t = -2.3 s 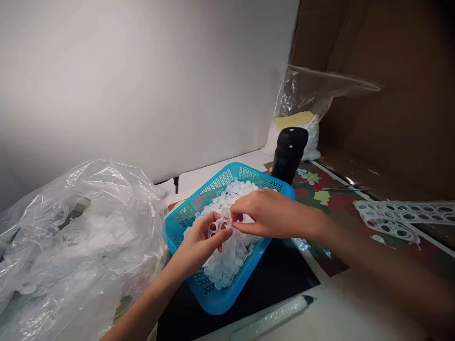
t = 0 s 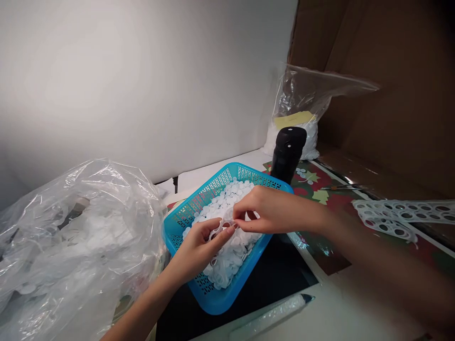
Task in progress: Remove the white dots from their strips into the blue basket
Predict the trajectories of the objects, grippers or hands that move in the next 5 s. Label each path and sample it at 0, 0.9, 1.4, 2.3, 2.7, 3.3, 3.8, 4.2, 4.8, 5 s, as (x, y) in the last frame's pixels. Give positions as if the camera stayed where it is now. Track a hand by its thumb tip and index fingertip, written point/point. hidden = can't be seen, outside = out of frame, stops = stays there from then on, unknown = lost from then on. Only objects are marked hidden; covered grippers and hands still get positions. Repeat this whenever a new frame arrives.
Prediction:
white perforated strip of dots: (229, 239) (229, 232) (228, 244) (225, 234) (227, 231) (225, 243) (228, 238) (232, 231) (229, 236) (231, 226)
left hand: (236, 229)/(229, 245) (235, 228)/(240, 229) (236, 231)/(234, 244) (220, 227)/(216, 241) (232, 227)/(238, 233) (230, 225)/(233, 239) (232, 230)/(233, 240) (229, 228)/(232, 239) (230, 226)/(229, 240) (231, 227)/(236, 232)
right hand: (241, 223)/(244, 230) (245, 194)/(246, 200) (235, 225)/(236, 229) (249, 181)/(252, 184) (240, 197)/(239, 202) (232, 221)/(225, 226) (231, 217)/(229, 224) (243, 183)/(243, 188) (237, 218)/(248, 227) (241, 200)/(247, 208)

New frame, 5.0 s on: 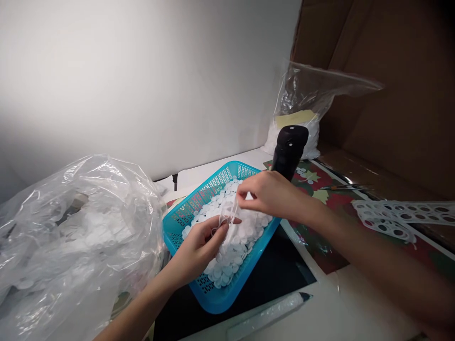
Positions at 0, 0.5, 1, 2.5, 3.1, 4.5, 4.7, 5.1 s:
white perforated strip of dots: (230, 224) (230, 227) (227, 229) (228, 236) (230, 234) (231, 231) (230, 236) (231, 225)
left hand: (231, 225)/(236, 231) (225, 223)/(234, 230) (232, 230)/(237, 227) (228, 222)/(224, 233) (227, 224)/(234, 226) (229, 223)/(224, 231) (231, 224)/(223, 237) (228, 224)/(232, 229)
right hand: (241, 199)/(247, 206) (247, 178)/(240, 177) (231, 217)/(235, 221) (236, 216)/(243, 216) (254, 178)/(257, 184) (242, 221)/(229, 216) (236, 225)/(235, 224) (242, 191)/(246, 197)

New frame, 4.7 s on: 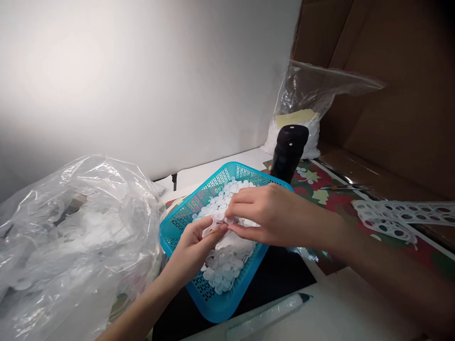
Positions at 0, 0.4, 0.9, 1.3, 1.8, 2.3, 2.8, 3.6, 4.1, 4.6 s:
white perforated strip of dots: (229, 237) (230, 226) (228, 237) (229, 240) (231, 238) (232, 239) (226, 230) (237, 229) (244, 197) (239, 200)
left hand: (230, 225)/(221, 238) (227, 225)/(231, 230) (230, 230)/(223, 244) (234, 232)/(218, 249) (237, 237)/(234, 254) (232, 232)/(237, 232) (221, 234)/(230, 249) (221, 216)/(245, 230) (234, 238)/(228, 218) (215, 231)/(232, 218)
right hand: (234, 226)/(234, 225) (241, 192)/(245, 197) (232, 223)/(234, 226) (234, 221)/(244, 228) (241, 216)/(246, 222) (245, 200)/(243, 196) (240, 210)/(240, 215) (247, 187)/(234, 189) (249, 171)/(250, 159) (250, 186)/(254, 174)

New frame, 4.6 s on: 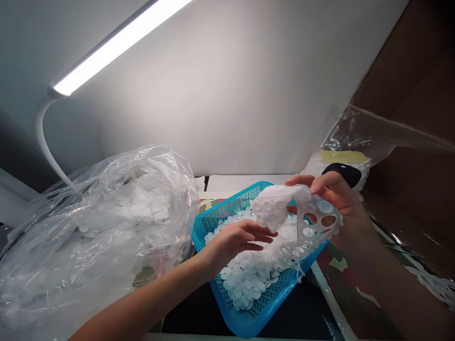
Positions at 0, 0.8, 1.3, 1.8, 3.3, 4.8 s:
white perforated strip of dots: (295, 216) (280, 237) (277, 248) (254, 251) (255, 238) (255, 230)
left hand: (254, 237)/(271, 231) (262, 231)/(269, 240) (259, 228)/(264, 229) (241, 213)/(242, 217) (257, 231)/(259, 234) (249, 239)/(246, 242)
right hand: (312, 206)/(315, 197) (282, 203)/(276, 192) (268, 223)/(257, 222) (250, 254)/(244, 239) (259, 224)/(258, 228) (271, 202)/(274, 206)

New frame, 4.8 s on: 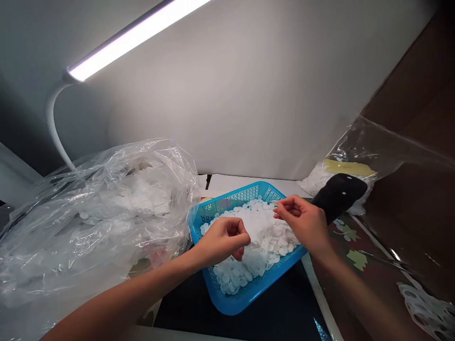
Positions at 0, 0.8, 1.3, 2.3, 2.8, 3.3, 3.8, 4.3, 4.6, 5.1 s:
white perforated strip of dots: (256, 232) (253, 248) (253, 248) (250, 238) (251, 244) (248, 244) (247, 248) (243, 244) (236, 240) (241, 240)
left hand: (249, 240)/(246, 243) (249, 230)/(252, 240) (247, 230)/(253, 244) (238, 221)/(234, 235) (246, 221)/(237, 231) (247, 230)/(235, 229) (245, 237)/(243, 230) (243, 231)/(236, 223) (238, 228)/(231, 219) (243, 227)/(239, 221)
right hand: (274, 206)/(276, 210) (253, 232)/(249, 235) (254, 234)/(250, 239) (271, 213)/(275, 220) (252, 228)/(253, 229) (250, 229)/(253, 236) (249, 237)/(249, 242) (255, 250)/(263, 250) (257, 242)/(265, 248) (246, 239)/(245, 247)

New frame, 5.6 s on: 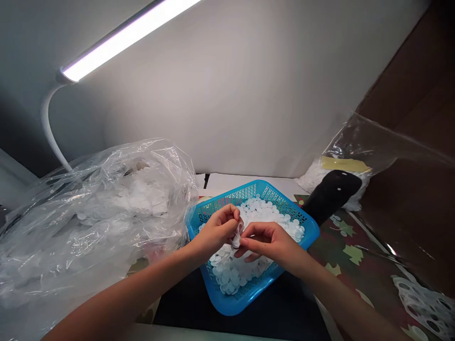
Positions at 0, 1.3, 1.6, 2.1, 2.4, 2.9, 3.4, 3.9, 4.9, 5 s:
left hand: (240, 226)/(237, 221) (234, 213)/(237, 213) (248, 226)/(243, 219) (236, 211)/(231, 204) (228, 203)/(221, 199) (247, 218)/(237, 211) (246, 218)/(238, 212) (251, 224)/(238, 219) (235, 214)/(218, 208) (235, 214)/(218, 208)
right hand: (242, 240)/(241, 246) (242, 227)/(249, 237) (242, 231)/(244, 239) (248, 237)/(255, 241) (248, 238)/(255, 243) (241, 234)/(239, 235) (240, 241)/(237, 240) (239, 243)/(232, 233) (262, 226)/(265, 227) (267, 224)/(270, 225)

